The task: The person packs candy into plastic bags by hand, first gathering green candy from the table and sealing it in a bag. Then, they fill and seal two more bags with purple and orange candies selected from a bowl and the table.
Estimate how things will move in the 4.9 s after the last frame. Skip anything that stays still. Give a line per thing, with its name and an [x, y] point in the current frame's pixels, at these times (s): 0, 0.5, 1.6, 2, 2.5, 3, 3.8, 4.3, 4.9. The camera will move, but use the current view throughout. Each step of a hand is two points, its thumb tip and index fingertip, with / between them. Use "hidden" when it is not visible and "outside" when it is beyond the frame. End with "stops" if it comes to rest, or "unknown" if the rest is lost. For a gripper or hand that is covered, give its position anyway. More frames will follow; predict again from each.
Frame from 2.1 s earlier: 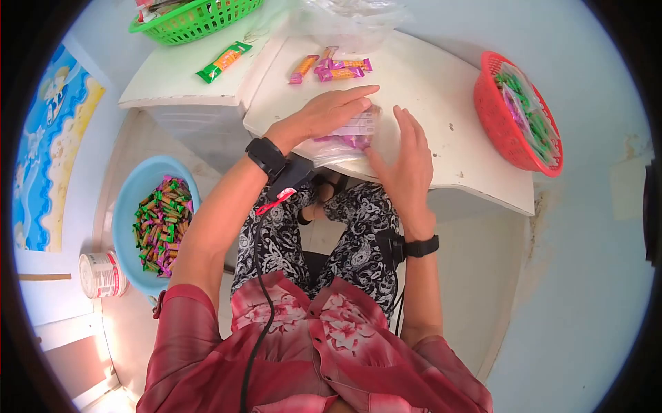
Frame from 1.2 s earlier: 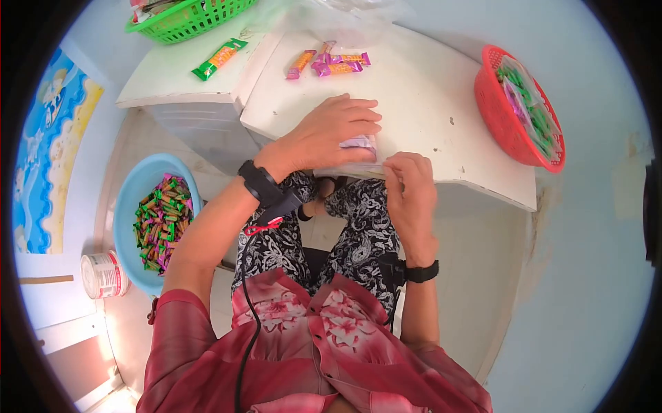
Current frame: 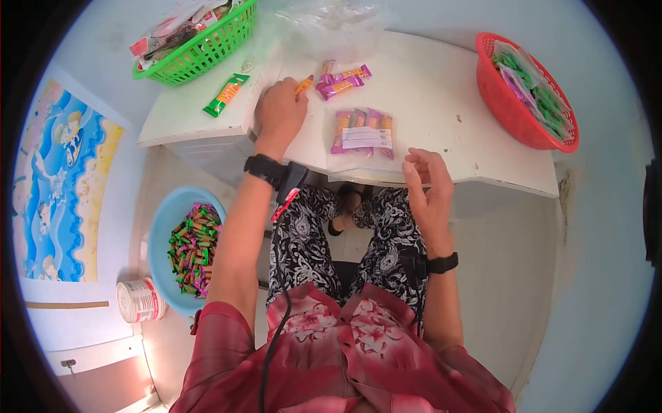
purple and orange wrapped candy: [302, 87] [346, 208] [361, 181] [347, 143] hidden hidden hidden hidden hidden
purple and orange wrapped candy: [340, 88] [340, 88] [340, 88] [340, 88] [340, 88] [340, 88] [335, 77] [358, 210] [381, 184]
left hand: [302, 94]/[296, 85] [332, 213]/[338, 201] [336, 158]/[337, 151] [338, 157]/[336, 149] [335, 165]/[334, 159] [320, 153]/[321, 145] [326, 91]/[323, 78] [341, 215]/[353, 200] [350, 167]/[350, 145]
right hand: [406, 165]/[411, 154] [367, 218]/[364, 190] [375, 203]/[376, 196] [355, 170]/[355, 158] [355, 158]/[354, 156] [371, 171]/[372, 164] [404, 161]/[404, 154] [380, 225]/[378, 202] [394, 211]/[397, 203]

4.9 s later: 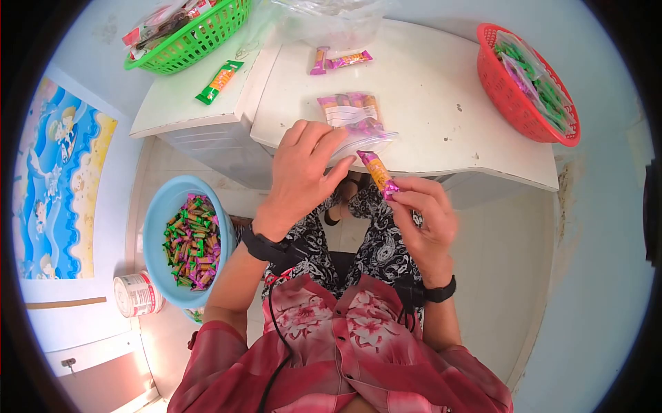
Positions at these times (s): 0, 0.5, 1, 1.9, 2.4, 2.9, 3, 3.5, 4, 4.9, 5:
clear zip bag of purple candies: [354, 121] [355, 113] [348, 112] [348, 122] [348, 122] [348, 122] [348, 122] [367, 111] [363, 107] [356, 110] [356, 110]
purple and orange wrapped candy: [379, 173] [360, 129] [354, 120] hidden hidden hidden hidden hidden hidden hidden hidden
purple and orange wrapped candy: [320, 60] [320, 60] [320, 60] [320, 54] [359, 103] [377, 190] [388, 184] [383, 148] [364, 127] hidden hidden
left hand: [346, 155]/[347, 132] [347, 140]/[350, 134] [342, 143]/[346, 135] [326, 70]/[315, 60] [328, 119]/[330, 103] [352, 192]/[358, 178] [362, 185]/[362, 165] [353, 125]/[355, 111] [355, 122]/[356, 116] [340, 65]/[331, 60] [344, 67]/[334, 60]
right hand: [392, 202]/[396, 193] [367, 155]/[367, 145] [363, 141]/[364, 132] [401, 143]/[401, 137] [409, 155]/[418, 128] [402, 207]/[403, 193] [411, 206]/[416, 192] [397, 177]/[401, 169] [376, 136]/[377, 123] [401, 138]/[408, 123] [401, 137]/[409, 122]

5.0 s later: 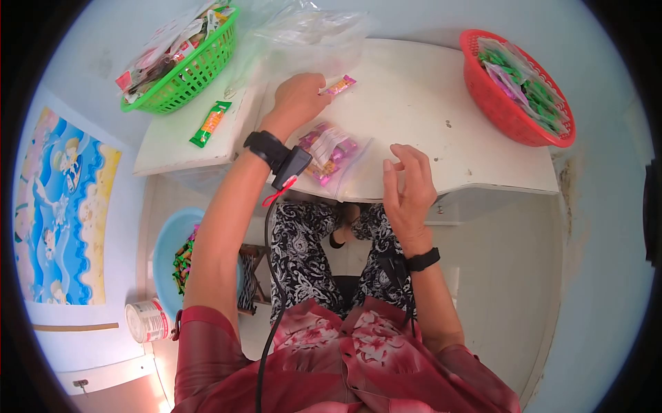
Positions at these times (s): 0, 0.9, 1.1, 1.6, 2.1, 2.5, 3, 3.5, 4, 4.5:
clear zip bag of purple candies: [330, 153] [330, 153] [353, 159] [376, 156] [377, 153] [376, 155] [368, 159] [353, 152] [349, 153] [341, 153]
purple and orange wrapped candy: [337, 87] [390, 193] [402, 190] [394, 201] [381, 170] hidden hidden hidden hidden hidden
left hand: [330, 96]/[320, 90] [355, 186]/[362, 157] [350, 165]/[352, 138] [359, 168]/[370, 154] [362, 159]/[369, 150] [372, 171]/[379, 162] [362, 192]/[358, 145] [333, 184]/[343, 152] [355, 176]/[337, 117] [338, 179]/[326, 145]
right hand: [388, 164]/[394, 148] [409, 209]/[412, 189] [419, 210]/[423, 194] [405, 223]/[412, 218] [390, 185]/[392, 179] [386, 162]/[396, 155] [389, 164]/[400, 137] [382, 167]/[382, 154] [369, 167]/[374, 122] [362, 171]/[366, 131]

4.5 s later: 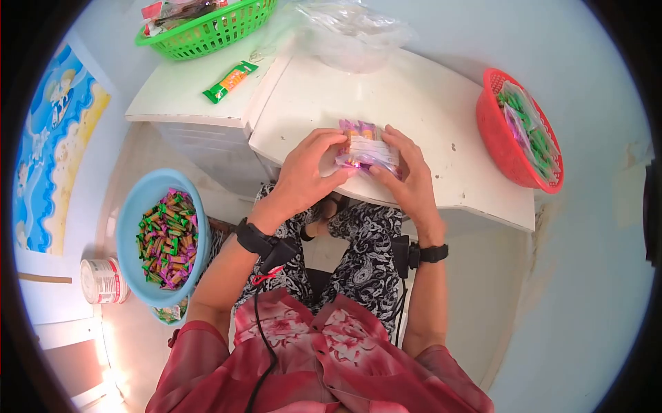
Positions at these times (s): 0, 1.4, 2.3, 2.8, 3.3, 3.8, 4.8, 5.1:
clear zip bag of purple candies: [367, 149] [367, 152] [363, 156] [373, 158] [376, 160] [376, 161] [376, 156] [375, 168]
left hand: [349, 173]/[346, 136] [363, 198]/[364, 185] [342, 113]/[343, 96] [330, 112]/[330, 91] [357, 120]/[353, 100] [388, 124]/[396, 110] [348, 146]/[361, 123] [349, 154]/[353, 147]
right hand: [372, 171]/[385, 134] [408, 161]/[414, 140] [396, 137]/[395, 118] [429, 144]/[421, 121] [417, 142]/[415, 118] [394, 188]/[424, 169] [418, 163]/[424, 142] [417, 168]/[421, 162]

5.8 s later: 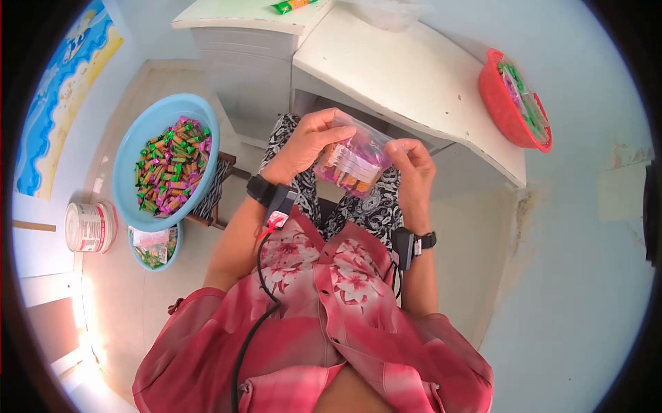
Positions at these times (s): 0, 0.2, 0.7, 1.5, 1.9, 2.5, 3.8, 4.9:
clear zip bag of purple candies: [355, 158] [346, 173] [351, 182] [361, 193] [363, 194] [363, 183] [373, 184] [373, 177]
left hand: [352, 130]/[356, 131] [344, 149]/[348, 145] [348, 158]/[348, 161] [362, 169]/[359, 170] [362, 168]/[361, 168] [358, 159]/[360, 156] [380, 177]/[382, 161] [331, 152]/[331, 153]
right hand: [390, 147]/[391, 144] [381, 156]/[381, 156] [381, 162]/[381, 164] [381, 173]/[381, 176] [382, 173]/[383, 174] [387, 171]/[389, 171] [397, 172]/[397, 171] [417, 167]/[416, 168]

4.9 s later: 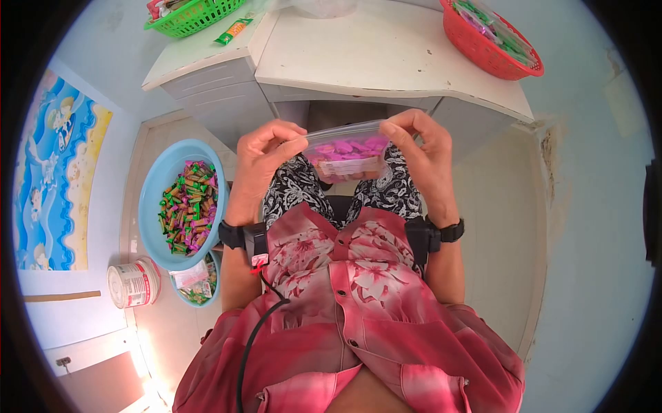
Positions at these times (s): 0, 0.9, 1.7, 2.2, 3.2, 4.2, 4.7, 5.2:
clear zip bag of purple candies: [348, 151] [323, 169] [327, 156] [338, 161] [532, 24] [479, 14] [479, 14] hidden
left hand: [301, 142]/[301, 143] [312, 149]/[313, 150] [297, 138]/[298, 137] [322, 140]/[325, 139] [313, 118]/[318, 120] [285, 138]/[291, 141] [206, 192]/[209, 191] [183, 211]/[182, 209]
right hand: [386, 125]/[388, 127] [338, 153]/[342, 149] [375, 151]/[382, 151] [354, 155]/[356, 146] [546, 7]/[545, 8] [387, 98]/[382, 94] [299, 176]/[292, 176] [256, 191]/[243, 189]

